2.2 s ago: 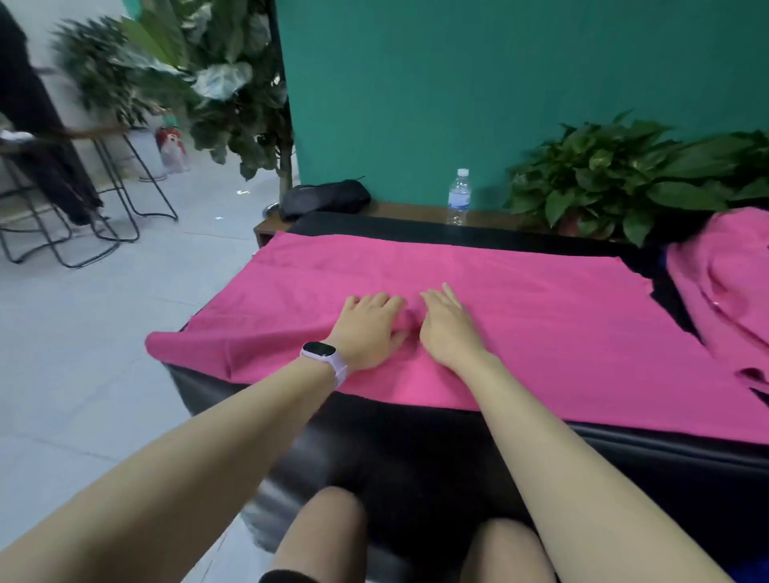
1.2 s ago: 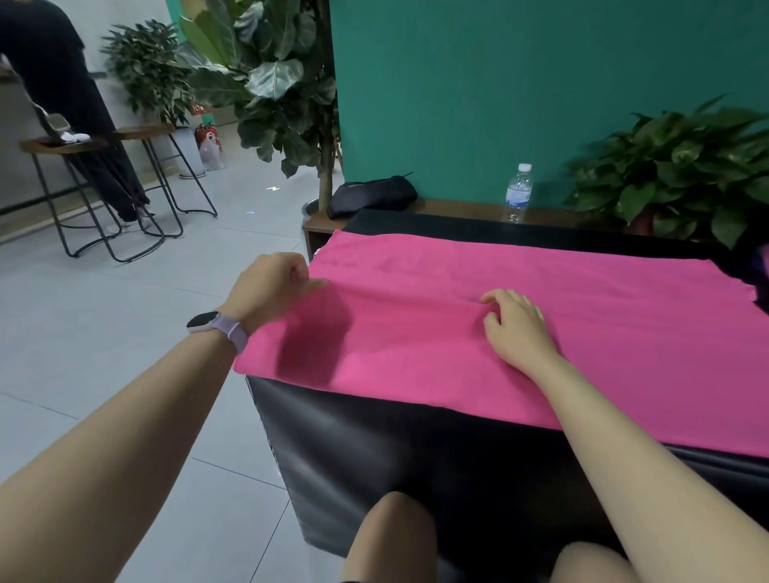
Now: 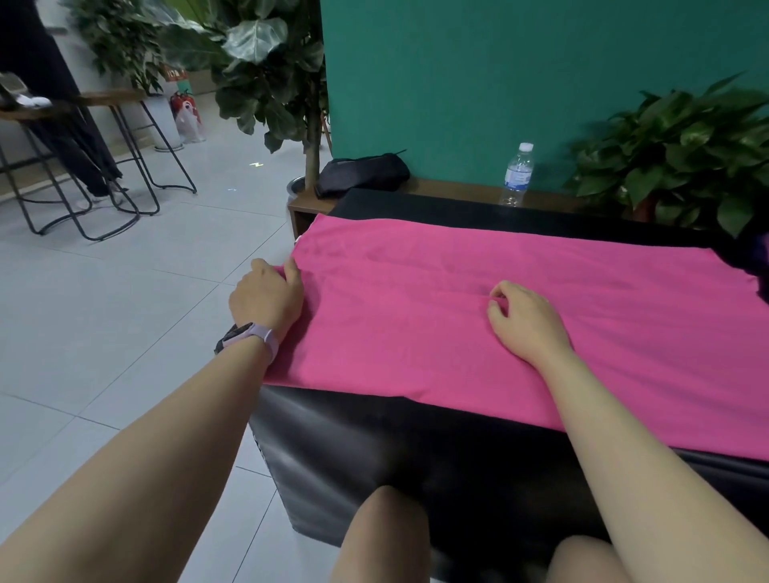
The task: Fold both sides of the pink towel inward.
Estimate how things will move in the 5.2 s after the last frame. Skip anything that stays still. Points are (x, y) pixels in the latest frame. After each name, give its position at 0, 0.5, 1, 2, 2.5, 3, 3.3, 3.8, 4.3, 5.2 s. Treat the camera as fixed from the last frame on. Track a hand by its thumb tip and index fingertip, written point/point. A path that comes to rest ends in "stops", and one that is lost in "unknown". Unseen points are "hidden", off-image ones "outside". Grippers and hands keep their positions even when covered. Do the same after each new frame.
pink towel: (529, 315) (529, 322) (517, 295) (493, 292) (489, 285) (493, 291) (490, 292) (491, 289) (492, 298) (482, 290)
left hand: (287, 260)/(271, 278) (276, 274)/(268, 274) (287, 188)/(274, 191) (309, 219)/(307, 221) (310, 188)/(306, 197) (312, 201)/(311, 206) (313, 214)/(315, 215) (311, 204)/(308, 207) (310, 215)/(306, 213) (336, 210)/(321, 212)
right hand: (494, 304)/(493, 305) (500, 304)/(502, 310) (524, 219)/(519, 227) (481, 226)/(478, 231) (476, 225)/(474, 232) (477, 220)/(477, 228) (478, 218)/(478, 228) (485, 221)/(479, 226) (394, 248)/(388, 231) (416, 236)/(428, 223)

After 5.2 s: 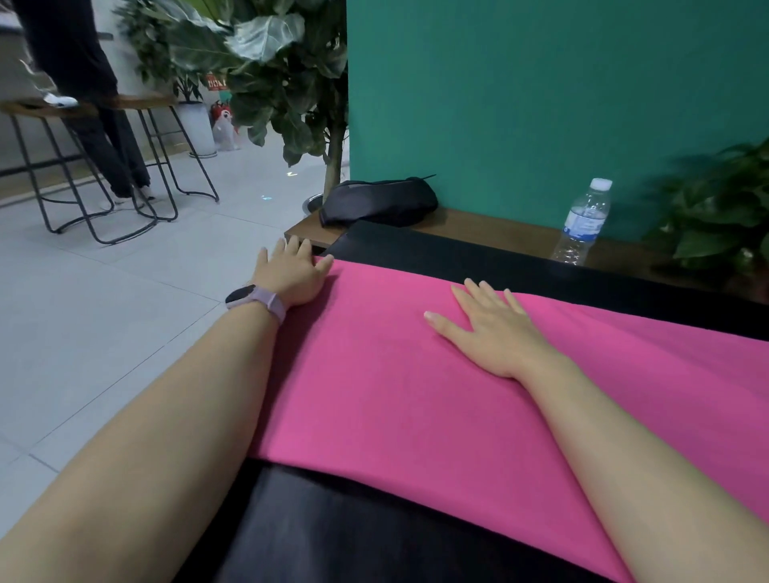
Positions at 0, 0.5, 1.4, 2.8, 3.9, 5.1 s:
pink towel: (529, 403) (558, 417) outside (598, 569) (597, 547) (576, 537)
left hand: (324, 256)/(306, 255) (510, 461)/(496, 384) (247, 524)/(232, 431) outside outside outside
right hand: (431, 317)/(452, 286) (509, 415)/(506, 377) outside/(501, 504) outside outside outside

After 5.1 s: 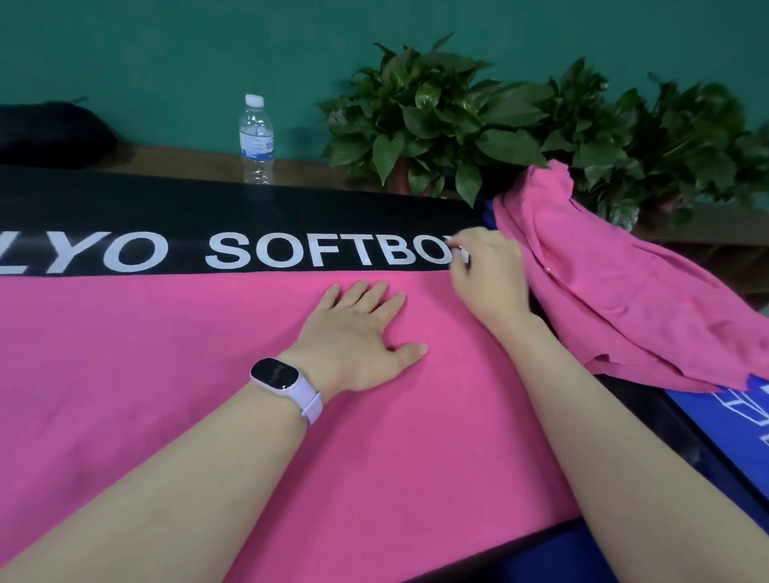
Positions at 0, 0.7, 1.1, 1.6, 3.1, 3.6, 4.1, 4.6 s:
pink towel: (240, 409) (241, 395) (224, 426) (201, 453) (230, 334) (246, 321) (256, 320) (245, 325)
left hand: (423, 342)/(403, 288) (418, 343)/(371, 279) (364, 409)/(363, 359) (415, 479)/(369, 409) (300, 261)/(223, 265) (280, 262)/(236, 280) (282, 264)/(233, 282) (271, 265)/(223, 280)
right hand: (457, 255)/(447, 246) (461, 303)/(469, 279) (381, 411)/(367, 356) (554, 434)/(552, 382) (576, 265)/(590, 252) (491, 274)/(496, 266) (486, 271)/(490, 269) (482, 264)/(502, 253)

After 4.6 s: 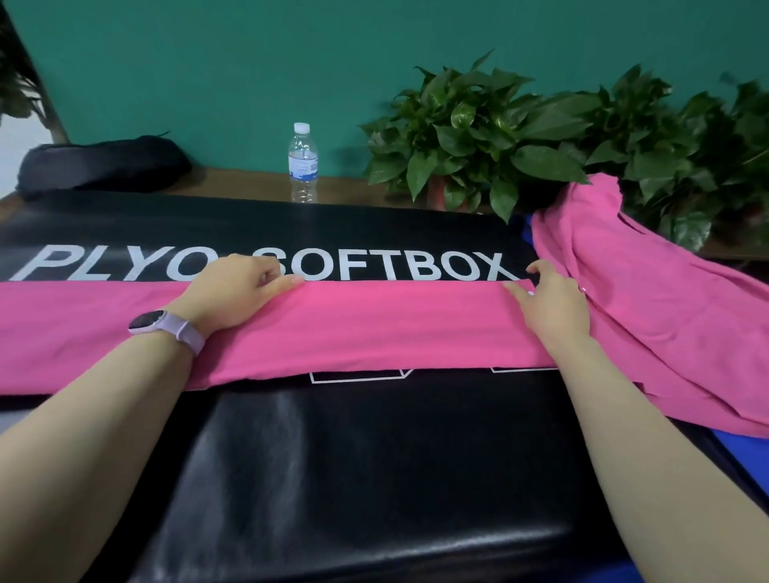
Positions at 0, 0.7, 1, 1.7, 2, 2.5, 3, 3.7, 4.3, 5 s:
pink towel: (276, 331) (273, 337) (269, 338) (262, 324) (250, 322) (223, 326) (200, 334) (242, 330) (246, 330) (262, 354)
left hand: (300, 277)/(259, 290) (315, 277)/(296, 289) (315, 276)/(295, 288) (258, 266)/(259, 269) (233, 277)/(241, 275) (49, 262)/(18, 296) (53, 280)/(16, 287) (36, 270)/(16, 288) (183, 331)/(188, 302) outside
right hand: (509, 282)/(532, 271) (402, 308)/(419, 281) (468, 301)/(494, 279) (271, 251)/(266, 246) (253, 257)/(232, 252) (190, 285)/(188, 282) (182, 288)/(182, 284) (195, 279)/(206, 281) (237, 304)/(228, 266) (218, 338)/(260, 294)

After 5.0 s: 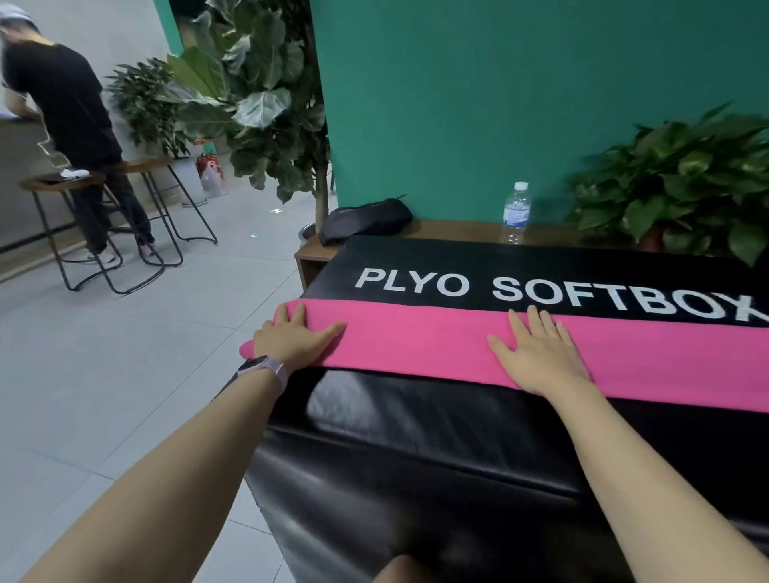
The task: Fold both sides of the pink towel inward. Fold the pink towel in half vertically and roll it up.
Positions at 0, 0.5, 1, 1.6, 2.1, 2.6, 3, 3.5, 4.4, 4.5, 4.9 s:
pink towel: (523, 351) (513, 374) (471, 369) (467, 367) (460, 363) (466, 347) (464, 334) (461, 318) (462, 310) stops
left hand: (343, 323)/(302, 304) (325, 361)/(337, 319) (408, 400)/(402, 358) (422, 373)/(433, 370) (454, 368)/(445, 340) (457, 332)/(451, 310) (456, 305)/(452, 291) (454, 280)/(449, 274) (458, 336)/(456, 322) (455, 371)/(459, 345) (445, 415)/(450, 377)
right hand: (494, 334)/(514, 308) (513, 367)/(580, 357) (456, 341)/(524, 343) (440, 361)/(466, 321) (462, 329)/(470, 327) (477, 372)/(492, 339) (473, 334)/(488, 311) (472, 301)/(484, 283) (483, 349)/(479, 336) (496, 379)/(491, 369) (515, 421)/(499, 396)

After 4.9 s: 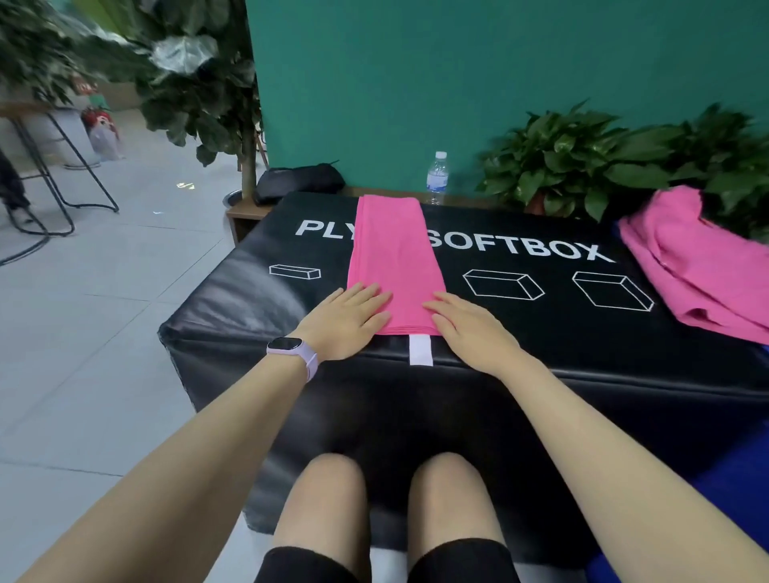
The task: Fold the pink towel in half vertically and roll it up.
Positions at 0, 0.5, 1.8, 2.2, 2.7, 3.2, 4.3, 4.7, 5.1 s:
left hand: (385, 314)/(388, 290) (408, 354)/(391, 306) (392, 323)/(378, 323) (366, 309)/(371, 311) (404, 327)/(404, 318) (405, 319)/(403, 313) (393, 307)/(407, 292) (413, 299)/(398, 302) (394, 316)/(394, 326)
right hand: (436, 313)/(425, 302) (436, 350)/(439, 327) (435, 309)/(441, 329) (433, 315)/(443, 322) (433, 315)/(449, 322) (433, 327)/(444, 319) (435, 292)/(444, 301) (440, 296)/(435, 293) (430, 313)/(437, 332)

